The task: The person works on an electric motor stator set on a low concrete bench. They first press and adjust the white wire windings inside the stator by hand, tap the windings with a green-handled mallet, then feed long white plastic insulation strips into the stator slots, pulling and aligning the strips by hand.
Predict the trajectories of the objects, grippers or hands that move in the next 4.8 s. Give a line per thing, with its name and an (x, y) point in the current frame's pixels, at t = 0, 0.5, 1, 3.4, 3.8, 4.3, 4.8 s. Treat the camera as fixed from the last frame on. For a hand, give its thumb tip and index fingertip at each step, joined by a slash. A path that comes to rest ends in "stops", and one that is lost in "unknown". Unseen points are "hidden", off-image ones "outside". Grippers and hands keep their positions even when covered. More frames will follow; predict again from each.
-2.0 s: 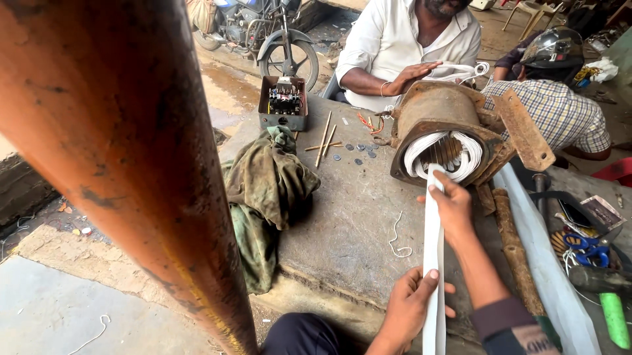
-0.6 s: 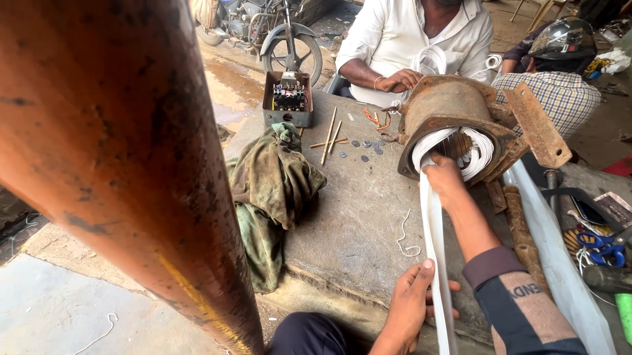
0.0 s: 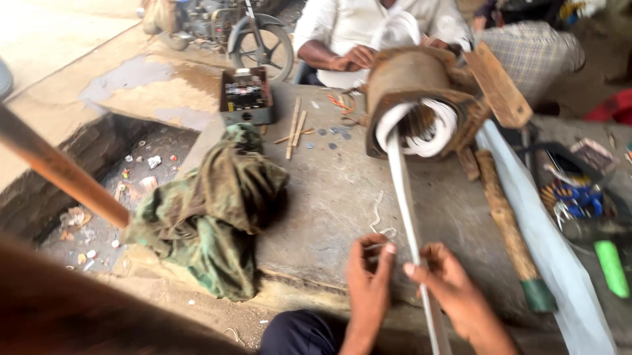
white plastic insulation strip: (410, 232) (412, 245) (421, 218) stops
wider white plastic insulation strip: (548, 242) (548, 242) (548, 242) outside (498, 327) outside outside
left hand: (391, 248)/(384, 240) (370, 249)/(372, 251) (371, 247)/(374, 250) (439, 306)/(434, 290) (389, 272)/(378, 251) (417, 337)/(469, 345) outside/(514, 335)
right hand: (411, 262)/(416, 252) (401, 256)/(398, 261) (450, 228)/(468, 215) outside outside outside (536, 268)/(518, 250)

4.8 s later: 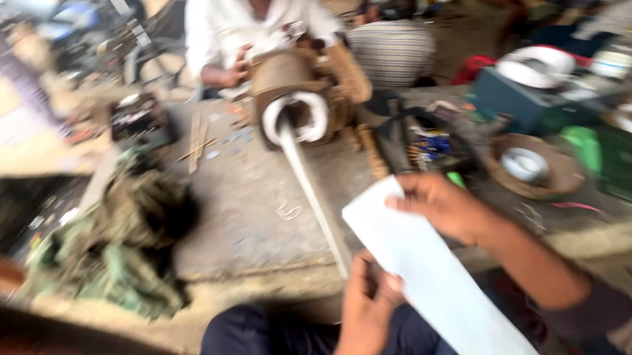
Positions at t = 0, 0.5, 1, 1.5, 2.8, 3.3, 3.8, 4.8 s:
wider white plastic insulation strip: (449, 291) (374, 314) (362, 294) (374, 291) (382, 314) (427, 303) (454, 227) (418, 227)
left hand: (402, 284)/(392, 260) (340, 254)/(329, 238) (289, 261)/(328, 221) (328, 256)/(345, 226) (340, 247)/(352, 255) (302, 228)/(301, 215) (278, 224)/(287, 221) (273, 221)/(286, 218)
right hand: (394, 204)/(383, 195) (358, 283)/(363, 241) (344, 312)/(353, 251) (356, 305)/(359, 262) (375, 297)/(363, 277) (373, 234)/(344, 198) (345, 143)/(340, 122) (347, 150)/(344, 125)

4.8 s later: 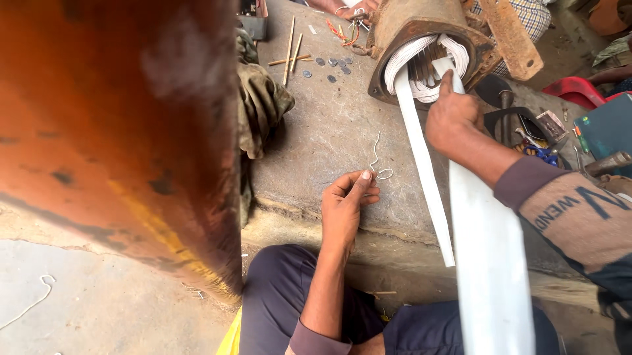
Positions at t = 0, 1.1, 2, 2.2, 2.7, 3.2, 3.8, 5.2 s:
wider white plastic insulation strip: (486, 232) (446, 223) (435, 190) (436, 186) (429, 172) (431, 170) (434, 180) (437, 163)
right hand: (448, 126)/(455, 97) (447, 121)/(446, 87) (467, 112)/(428, 125) (459, 102)/(425, 110) (431, 81)/(427, 86) (437, 75)/(429, 85) (442, 85)/(432, 94) (441, 75)/(430, 86)

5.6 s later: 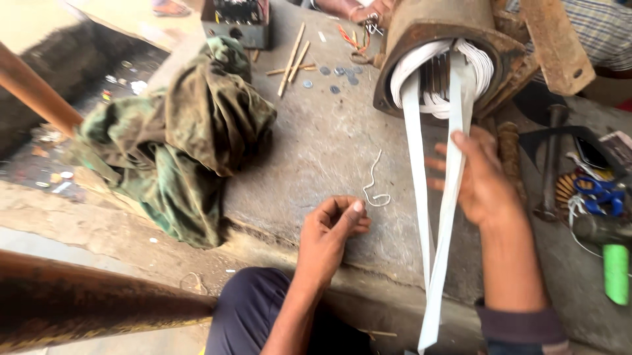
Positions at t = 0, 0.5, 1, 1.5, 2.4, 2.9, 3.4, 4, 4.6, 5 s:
white plastic insulation strip: (419, 182) (412, 174) (413, 181) (417, 179) (417, 182) (415, 183) (416, 184) (420, 178) (416, 171) (407, 151)
wider white plastic insulation strip: (450, 192) (432, 176) (431, 186) (436, 188) (457, 191) (464, 192) (441, 182) (441, 174) (436, 172) (416, 150)
left hand: (356, 203)/(363, 205) (409, 182)/(378, 158) (418, 196)/(392, 168) (421, 194)/(391, 166) (461, 216)/(406, 174) (426, 221)/(399, 190) (431, 209)/(396, 162) (429, 199)/(395, 157) (424, 196)/(390, 159) (413, 186)/(384, 154)
right hand: (460, 135)/(461, 127) (420, 179)/(450, 136) (434, 184)/(459, 150) (424, 232)/(468, 171) (483, 194)/(466, 178) (479, 232)/(447, 213) (428, 227)/(445, 179) (425, 219)/(442, 167) (416, 215)/(437, 167) (388, 196)/(418, 161)

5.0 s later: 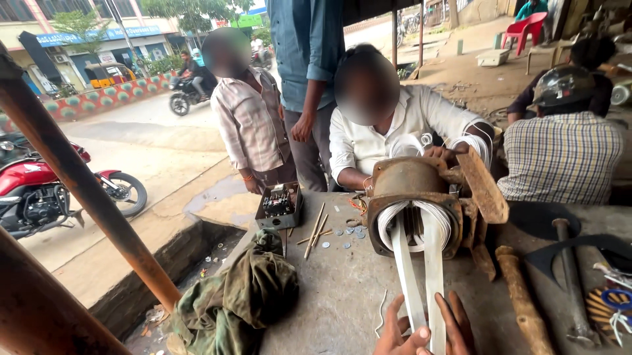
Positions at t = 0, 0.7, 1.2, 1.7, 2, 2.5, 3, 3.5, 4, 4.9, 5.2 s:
white plastic insulation strip: (411, 291) (413, 297) (419, 315) (442, 342) (451, 348) (445, 345) (431, 326) (417, 317) (421, 331) (424, 322) (422, 324)
wider white plastic insulation strip: (434, 288) (438, 294) (445, 310) (505, 344) (508, 337) (497, 335) (504, 345) (516, 349) outside (472, 326) (453, 317)
left hand: (425, 325)/(403, 296) (427, 326)/(404, 296) (433, 335)/(410, 306) outside outside outside outside/(425, 345) (423, 337)/(424, 330) (428, 350)/(420, 333) outside/(420, 332) (433, 345)/(417, 320)
right hand: (422, 340)/(441, 299) (429, 344)/(446, 298) outside/(453, 310) outside outside outside outside outside outside outside/(495, 350) outside/(472, 332)

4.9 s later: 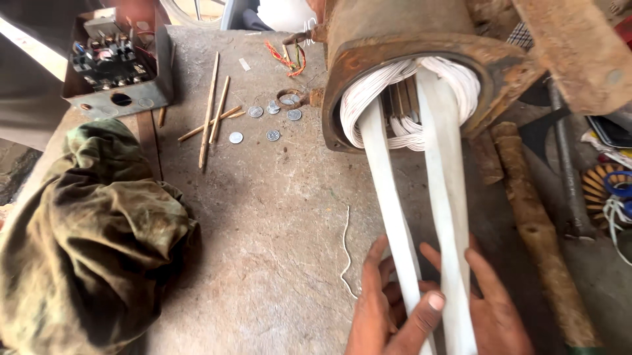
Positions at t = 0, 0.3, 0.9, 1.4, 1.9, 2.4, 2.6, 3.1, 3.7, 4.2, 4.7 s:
wider white plastic insulation strip: (451, 227) (448, 232) (444, 239) (432, 239) (428, 238) (425, 238) (427, 239) (424, 234) (424, 238) (423, 239) (426, 251)
left hand: (436, 295)/(385, 242) (427, 282)/(385, 231) (427, 272)/(387, 221) (409, 258)/(382, 213) (407, 258)/(377, 212) (397, 265)/(361, 212) (397, 262)/(361, 212) (395, 260)/(365, 213) (399, 259)/(370, 215) (397, 257)/(369, 215) (404, 265)/(372, 216)
right hand: (494, 308)/(473, 250) (464, 341)/(460, 241) (444, 295)/(449, 225) (426, 274)/(429, 218) (420, 280)/(433, 218) (433, 293)/(451, 217) (433, 297)/(451, 218) (423, 297)/(440, 220) (412, 302)/(436, 222) (409, 302)/(436, 222) (404, 303)/(439, 224)

